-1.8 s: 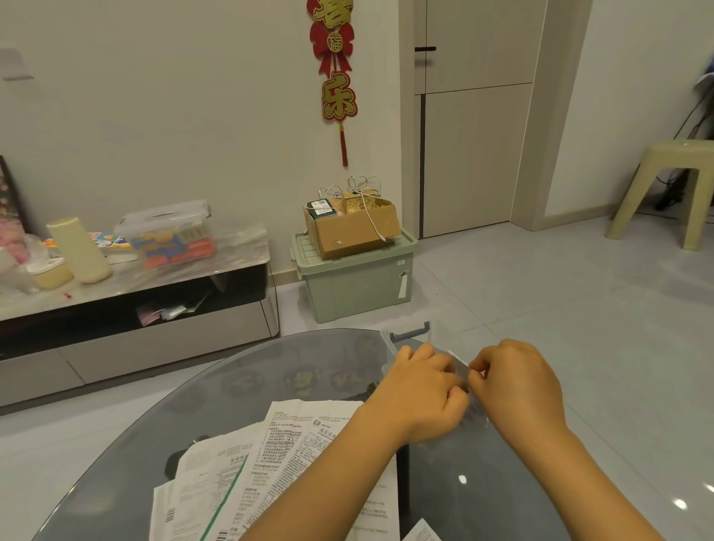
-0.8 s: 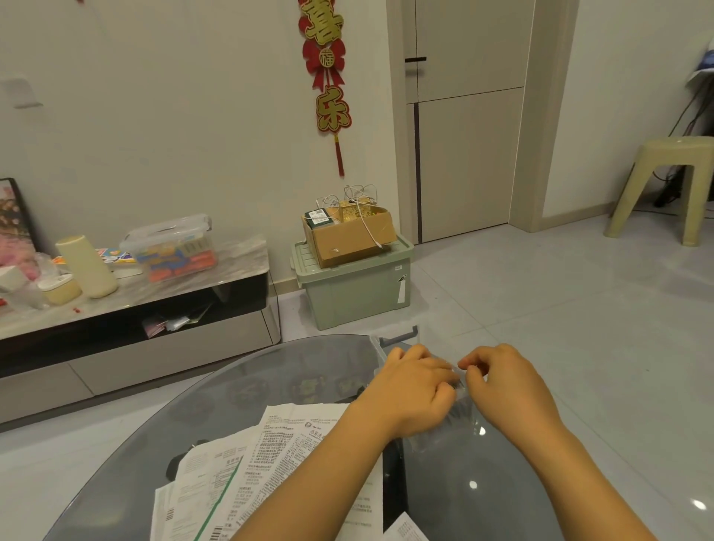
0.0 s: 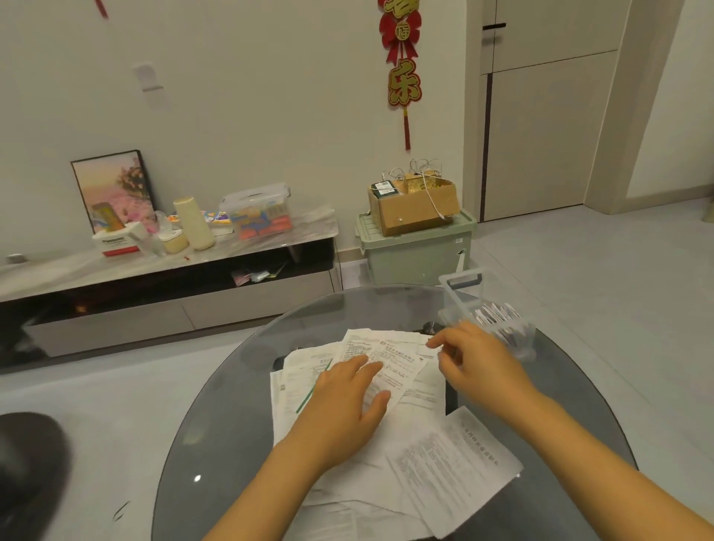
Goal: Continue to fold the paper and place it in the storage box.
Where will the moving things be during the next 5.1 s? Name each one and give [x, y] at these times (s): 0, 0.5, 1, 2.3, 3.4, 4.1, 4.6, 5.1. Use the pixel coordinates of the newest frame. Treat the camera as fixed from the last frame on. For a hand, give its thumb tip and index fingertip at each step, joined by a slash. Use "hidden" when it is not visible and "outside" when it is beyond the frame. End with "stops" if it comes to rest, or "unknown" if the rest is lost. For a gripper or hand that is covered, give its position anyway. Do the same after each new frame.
small printed white leaflet: [386, 369] [379, 388] [375, 404] [378, 418] [380, 419] [386, 405] [381, 407] [388, 412]
left hand: [386, 387]/[383, 355] [372, 426]/[368, 374] [378, 417]/[374, 404] [358, 417]/[364, 424] [357, 409]/[371, 400] [384, 409]/[374, 419] [381, 409]/[382, 380] [389, 406]/[389, 407]
right hand: [436, 348]/[423, 339] [389, 417]/[380, 384] [398, 396]/[392, 401] [387, 410]/[389, 421] [397, 415]/[390, 404] [400, 408]/[386, 391] [385, 421]/[379, 405] [390, 396]/[391, 396]

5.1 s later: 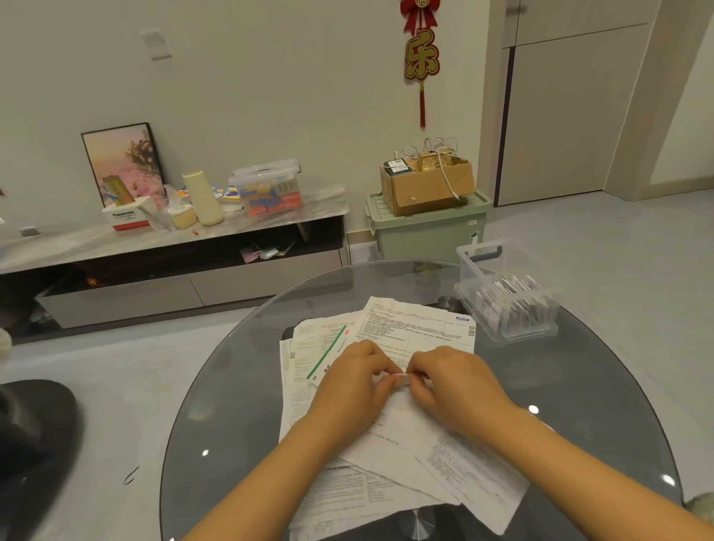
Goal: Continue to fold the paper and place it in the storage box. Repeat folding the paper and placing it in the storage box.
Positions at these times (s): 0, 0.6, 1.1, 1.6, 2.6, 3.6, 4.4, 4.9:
small printed white leaflet: [402, 379] [446, 321] [502, 273] [548, 265] [536, 288] hidden hidden hidden
small white leaflet with title: [482, 469] [482, 469] [482, 469] [482, 469] [482, 469] [482, 469] [455, 438] [439, 422]
left hand: [404, 372]/[404, 373] [436, 305]/[447, 307] [495, 252]/[508, 250] [528, 272]/[538, 277] [522, 275]/[542, 278] [484, 295]/[503, 285] [447, 448]/[455, 398] [447, 441]/[434, 413]
right hand: [406, 360]/[406, 362] [454, 306]/[449, 309] [517, 265]/[508, 259] [565, 267]/[555, 260] [559, 272]/[546, 285] [516, 295]/[500, 287] [472, 408]/[457, 394] [452, 443]/[429, 401]

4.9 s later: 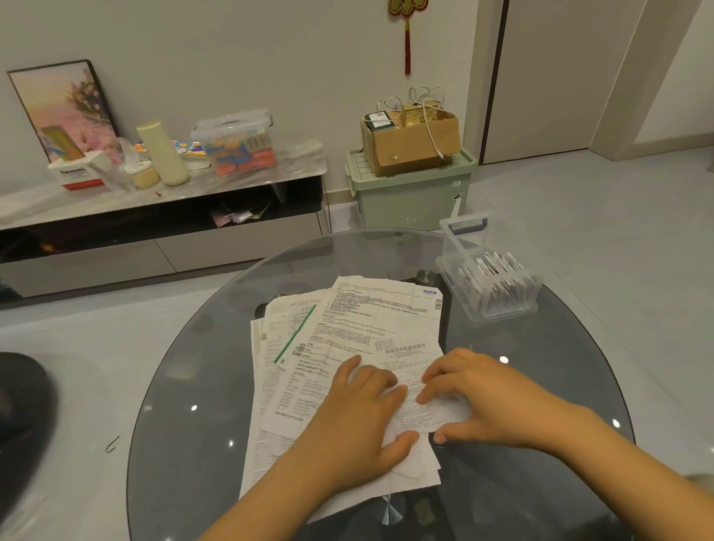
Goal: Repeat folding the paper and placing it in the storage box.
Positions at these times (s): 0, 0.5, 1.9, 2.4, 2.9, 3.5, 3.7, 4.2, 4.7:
small white leaflet with title: [415, 390] [417, 398] [409, 387] [403, 406] [405, 391] [401, 388] [403, 386] [399, 348] [443, 292]
left hand: [419, 429]/[408, 397] [396, 373]/[390, 388] [401, 370]/[397, 352] [400, 409]/[404, 377] [404, 383]/[402, 380] [406, 381]/[406, 363] [407, 376]/[406, 364] [392, 328]/[398, 336] [447, 259]/[454, 261]
right hand: [423, 431]/[403, 388] [417, 385]/[421, 374] [418, 382]/[399, 352] [397, 412]/[392, 376] [410, 374]/[409, 375] [409, 402]/[408, 391] [408, 389]/[414, 398] [417, 333]/[415, 337] [471, 271]/[467, 274]

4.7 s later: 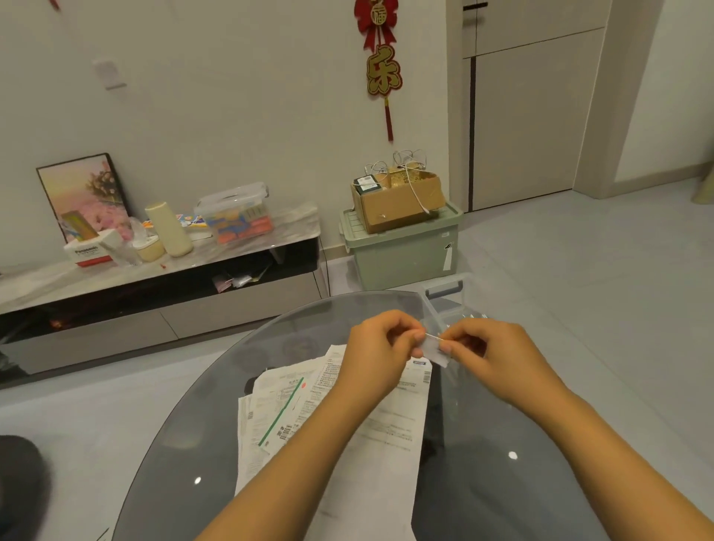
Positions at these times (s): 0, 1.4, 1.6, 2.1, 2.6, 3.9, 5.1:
small white leaflet with title: [435, 349] [493, 323] [493, 327] hidden hidden hidden hidden
large white leaflet with blue logo: [374, 446] [374, 446] [374, 446] [374, 446] [374, 446] [365, 452] [361, 434]
left hand: [419, 330]/[425, 332] [480, 322]/[493, 328] [480, 322]/[495, 319] [494, 324]/[498, 340] [457, 331]/[472, 329] [362, 538]/[375, 451] [299, 485]/[314, 464]
right hand: [442, 341]/[438, 345] [503, 314]/[508, 323] [500, 313]/[505, 323] [515, 305]/[510, 313] [496, 310]/[487, 312] outside/[366, 456] [399, 410]/[388, 422]

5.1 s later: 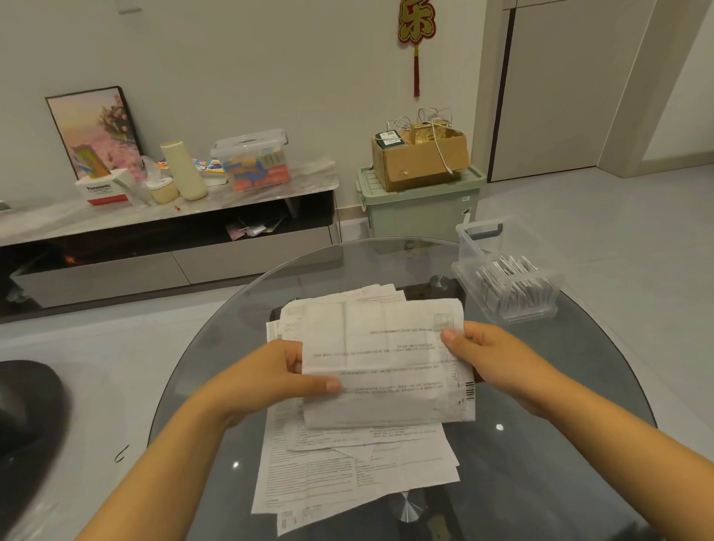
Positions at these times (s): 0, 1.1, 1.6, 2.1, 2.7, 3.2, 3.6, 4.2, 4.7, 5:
large white leaflet with blue logo: [387, 364] [382, 382] [408, 382] [371, 367] [355, 364] [362, 367] [367, 368] [376, 373] [375, 378] [385, 381]
left hand: [340, 389]/[352, 374] [347, 411]/[353, 342] [398, 450]/[394, 349] [403, 404]/[408, 401] [352, 394]/[324, 318] [352, 402]/[358, 367] [362, 388]/[368, 386] [362, 386]/[347, 341] [357, 393]/[331, 326] [352, 384]/[371, 361]
right hand: [437, 333]/[423, 345] [443, 408]/[424, 378] [437, 394]/[420, 386] [411, 373]/[394, 358] [378, 396]/[351, 376] [386, 369]/[379, 334] [371, 400]/[360, 386] [388, 386]/[396, 368] [389, 384]/[387, 322] [393, 389]/[388, 341]

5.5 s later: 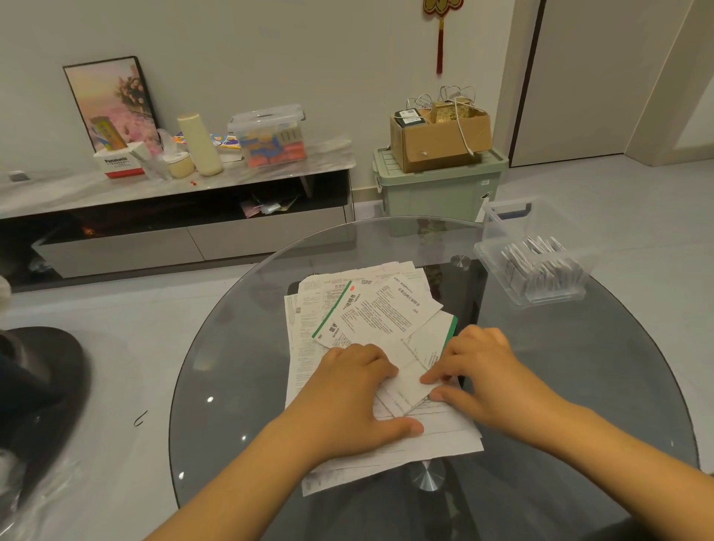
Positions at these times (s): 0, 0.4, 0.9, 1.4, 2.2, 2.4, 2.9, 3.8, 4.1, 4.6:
large white leaflet with blue logo: [404, 382] [401, 374] [393, 368] [399, 375] [463, 265] [497, 228] [566, 192] [569, 226] [563, 232] [568, 242]
left hand: [423, 418]/[403, 358] [406, 371]/[395, 382] [395, 384]/[388, 346] [385, 390]/[382, 359] [441, 266]/[444, 266] [477, 240]/[480, 240] [533, 207]/[542, 211] [567, 231]/[554, 262] [557, 228]/[557, 254] [556, 232]/[561, 244]
right hand: [416, 382]/[406, 368] [406, 348]/[400, 359] [389, 372]/[379, 335] [406, 371]/[407, 346] [462, 277]/[462, 271] [505, 240]/[509, 223] [581, 198]/[579, 184] [594, 224]/[584, 220] [584, 228]/[568, 225] [564, 231]/[572, 234]

